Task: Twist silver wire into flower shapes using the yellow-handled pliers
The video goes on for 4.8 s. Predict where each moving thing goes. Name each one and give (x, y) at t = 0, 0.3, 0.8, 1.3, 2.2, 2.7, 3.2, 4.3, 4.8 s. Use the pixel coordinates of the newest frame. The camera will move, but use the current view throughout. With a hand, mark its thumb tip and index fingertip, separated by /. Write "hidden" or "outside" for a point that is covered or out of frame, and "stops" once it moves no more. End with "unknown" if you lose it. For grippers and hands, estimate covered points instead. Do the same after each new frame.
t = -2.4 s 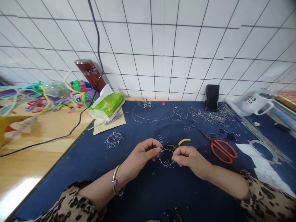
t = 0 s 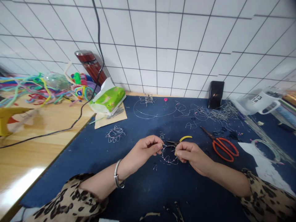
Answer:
silver wire flower: (170, 155) (169, 153) (170, 152) (170, 150) (170, 149) (169, 150) (169, 152) (167, 164) (170, 157)
left hand: (163, 144)/(164, 146) (161, 142)/(163, 144) (163, 145)/(163, 146) (163, 145)/(163, 148) (164, 148)/(162, 148) (163, 145)/(162, 142) (164, 145)/(163, 142) (167, 151)/(165, 154) (163, 151)/(165, 148)
right hand: (176, 152)/(177, 155) (178, 151)/(178, 153) (178, 150)/(178, 153) (178, 148)/(179, 151) (178, 147)/(178, 150) (176, 149)/(176, 153) (177, 149)/(175, 152) (173, 159)/(176, 165) (176, 152)/(179, 158)

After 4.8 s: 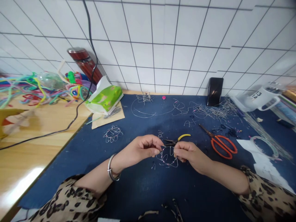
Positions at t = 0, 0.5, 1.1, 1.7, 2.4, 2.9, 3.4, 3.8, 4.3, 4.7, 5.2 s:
silver wire flower: (168, 157) (168, 158) (167, 156) (164, 147) (164, 128) (167, 126) (165, 127) (168, 131) (166, 130) (166, 129) (168, 124)
left hand: (160, 151)/(163, 148) (162, 150)/(166, 147) (163, 146)/(166, 147) (161, 136)/(163, 137) (162, 120)/(163, 122) (162, 119)/(162, 122) (160, 120)/(160, 122) (164, 123)/(163, 125) (162, 122)/(160, 123) (161, 121)/(161, 123) (163, 123)/(164, 126)
right hand: (174, 151)/(177, 157) (173, 152)/(178, 159) (174, 152)/(177, 158) (172, 144)/(174, 149) (169, 123)/(168, 124) (172, 121)/(171, 124) (172, 124)/(172, 127) (170, 124)/(170, 127) (172, 124)/(172, 126) (170, 125)/(169, 127) (173, 121)/(173, 124)

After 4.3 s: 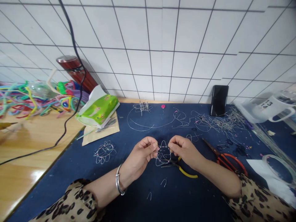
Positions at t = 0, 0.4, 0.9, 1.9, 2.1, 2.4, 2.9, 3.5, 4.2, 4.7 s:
silver wire flower: (163, 154) (164, 153) (166, 145) (165, 146) (165, 147) (163, 149) (164, 154) (163, 156) (143, 146) (145, 149)
left hand: (158, 144)/(157, 145) (158, 143)/(157, 145) (160, 146)/(160, 149) (160, 147)/(160, 149) (161, 147)/(159, 149) (161, 148)/(158, 146) (162, 150)/(160, 151) (161, 152)/(157, 156) (138, 143)/(137, 145) (139, 146)/(139, 148)
right hand: (170, 145)/(170, 148) (168, 148)/(167, 150) (172, 141)/(172, 145) (172, 141)/(171, 144) (170, 142)/(169, 144) (170, 144)/(166, 145) (169, 148)/(166, 144) (167, 156)/(165, 149) (161, 149)/(159, 149) (158, 149)/(159, 151)

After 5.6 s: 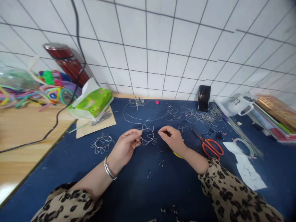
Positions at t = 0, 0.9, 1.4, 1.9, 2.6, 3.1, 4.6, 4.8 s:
silver wire flower: (148, 135) (164, 135) (161, 134) (161, 135) (160, 141) (162, 142) (164, 145) (164, 146)
small bent wire piece: (158, 133) (166, 134) (165, 131) (165, 134) (163, 138) (163, 137) hidden hidden
left hand: (142, 133)/(142, 134) (161, 132)/(158, 133) (157, 132)/(156, 131) (158, 134)/(156, 127) (157, 137)/(160, 136) (157, 138)/(161, 138) (161, 143)/(166, 141) (161, 144)/(165, 145)
right hand: (161, 133)/(159, 133) (170, 133)/(170, 134) (170, 132)/(168, 132) (167, 136)/(167, 137) (167, 140)/(164, 141) (167, 138)/(165, 139) (166, 143)/(165, 147) (166, 145)/(165, 148)

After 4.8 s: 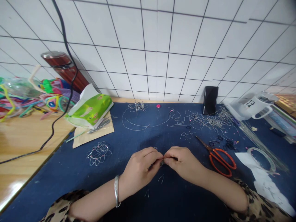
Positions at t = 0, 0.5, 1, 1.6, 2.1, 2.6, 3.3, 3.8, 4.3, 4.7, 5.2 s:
left hand: (159, 160)/(164, 160) (158, 151)/(158, 154) (162, 156)/(161, 157) (160, 153)/(160, 152) (158, 157)/(160, 159) (156, 155)/(158, 157) (157, 155)/(160, 155) (158, 155)/(159, 155) (157, 154)/(159, 153) (156, 154)/(159, 154) (158, 161)/(163, 160)
right hand: (166, 159)/(164, 163) (166, 160)/(161, 153) (168, 157)/(163, 157) (166, 156)/(167, 156) (165, 161)/(166, 162) (165, 156)/(167, 156) (166, 154)/(167, 154) (166, 153)/(168, 153) (167, 153)/(167, 153) (168, 153)/(167, 155) (170, 156)/(168, 160)

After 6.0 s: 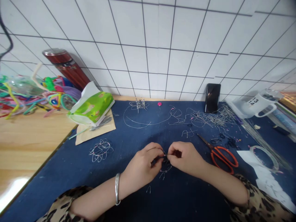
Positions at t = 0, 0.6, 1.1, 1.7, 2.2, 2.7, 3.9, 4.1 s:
silver wire flower: (165, 164) (166, 165) (165, 166) (164, 167) (164, 167) (165, 167) (155, 146) (156, 147)
yellow-handled pliers: (180, 164) (180, 164) (180, 164) (180, 164) (180, 164) (180, 164) (175, 159) (175, 160)
left hand: (160, 159)/(165, 158) (160, 158)/(167, 157) (162, 157)/(166, 160) (163, 157)/(165, 160) (162, 156)/(165, 159) (164, 157)/(166, 160) (154, 140)/(155, 141) (154, 141)/(155, 142)
right hand: (172, 156)/(171, 158) (167, 153)/(169, 156) (167, 153)/(168, 155) (166, 152)/(168, 154) (166, 152)/(168, 154) (167, 151)/(170, 155) (183, 169)/(174, 152) (184, 165)/(176, 154)

